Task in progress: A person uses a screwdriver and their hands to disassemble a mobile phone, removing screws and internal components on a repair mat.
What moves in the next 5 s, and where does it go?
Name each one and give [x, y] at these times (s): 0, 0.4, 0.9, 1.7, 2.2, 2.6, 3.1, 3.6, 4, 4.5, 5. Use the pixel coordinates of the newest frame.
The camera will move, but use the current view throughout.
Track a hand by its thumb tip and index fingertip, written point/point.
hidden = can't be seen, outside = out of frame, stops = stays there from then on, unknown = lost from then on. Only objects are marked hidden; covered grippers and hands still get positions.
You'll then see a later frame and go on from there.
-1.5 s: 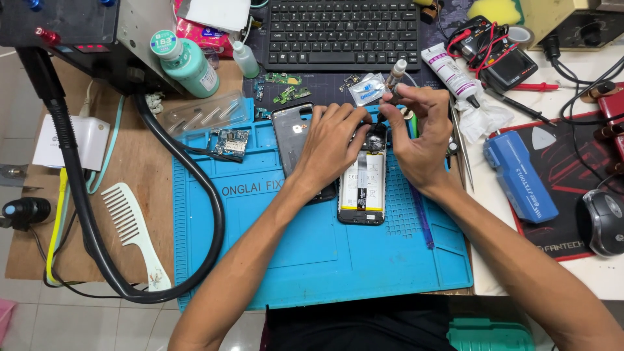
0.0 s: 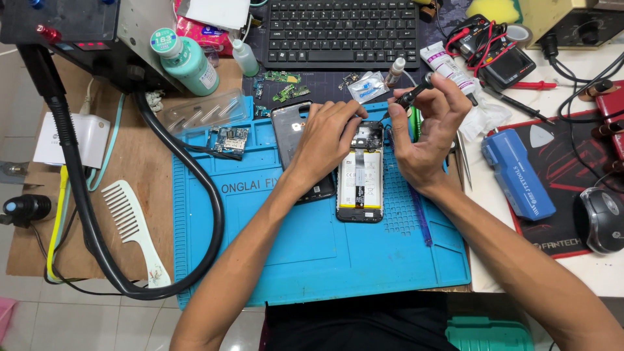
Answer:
black precision screwdriver: [410, 96] [394, 100] [380, 106] [346, 139] [373, 115] [382, 127] [388, 168] stops
dark phone back cover: [293, 148] [293, 148] [293, 148] [293, 148] [301, 154] [300, 154] [301, 156] [333, 130] [384, 92] [385, 99] [441, 92]
left hand: [359, 121]/[365, 119] [354, 115]/[360, 115] [343, 99]/[351, 100] [293, 130]/[292, 123] [281, 129]/[289, 108] [285, 122]/[280, 97] [288, 125]/[282, 93] [314, 95]/[304, 66] [320, 81]/[326, 75] [348, 130]/[345, 117] [360, 142]/[363, 98]
right hand: [394, 104]/[439, 75] [381, 108]/[418, 78] [369, 117]/[403, 79] [342, 144]/[351, 130] [370, 114]/[373, 98] [384, 122]/[399, 134] [381, 134]/[399, 151] [353, 144]/[349, 112] [421, 78]/[354, 96] [423, 88]/[360, 113] [480, 98]/[411, 91]

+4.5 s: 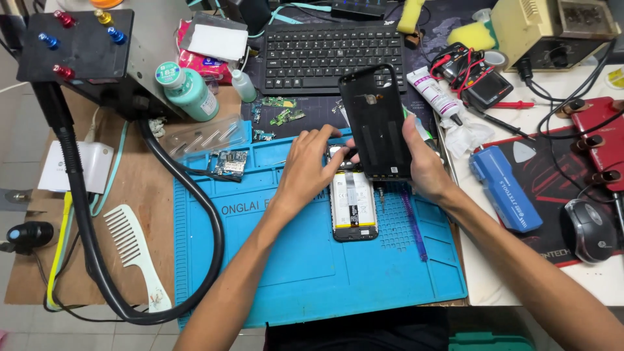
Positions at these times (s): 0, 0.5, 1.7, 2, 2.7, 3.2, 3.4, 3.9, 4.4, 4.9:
phone body with battery: [352, 192] [362, 186] [350, 141] [335, 142] [347, 131] [361, 139] [360, 139] [346, 138] [366, 146] [365, 153]
dark phone back cover: [376, 123] [430, 115] [401, 124] [386, 136] [386, 125] [367, 136] [365, 135] [349, 133] [370, 140] [369, 147]
left hand: [343, 150]/[340, 138] [355, 162]/[356, 121] [336, 136]/[331, 113] [323, 125]/[327, 110] [330, 127]/[338, 102] [359, 154]/[339, 105] [359, 153]/[337, 105] [344, 140]/[312, 100] [334, 126]/[331, 88] [323, 125]/[323, 112]
right hand: [410, 112]/[353, 135] [464, 120]/[400, 114] [416, 142]/[405, 111] [395, 158]/[390, 121] [394, 151]/[391, 110] [363, 175]/[366, 131] [365, 172]/[367, 132] [360, 170]/[350, 143] [386, 172]/[378, 147] [388, 176]/[378, 149]

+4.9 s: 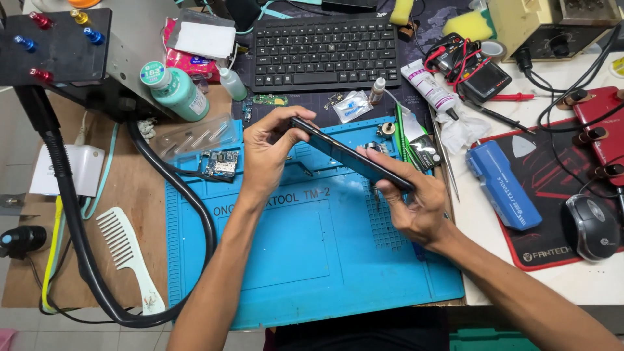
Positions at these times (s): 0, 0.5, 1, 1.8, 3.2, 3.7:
phone body with battery: [351, 158] [330, 158] [352, 202] [344, 181] [321, 140] [322, 149]
dark phone back cover: [353, 153] [331, 156] [352, 202] [344, 181] [321, 139] [322, 148]
left hand: [310, 128]/[310, 115] [310, 125]/[321, 119] [365, 158]/[369, 161] [336, 134]/[344, 135] [291, 118]/[290, 101] [297, 123]/[296, 118]
right hand: [377, 180]/[366, 152] [333, 207]/[324, 178] [387, 144]/[388, 169] [361, 172]/[375, 202] [338, 199]/[338, 180] [359, 183]/[368, 159]

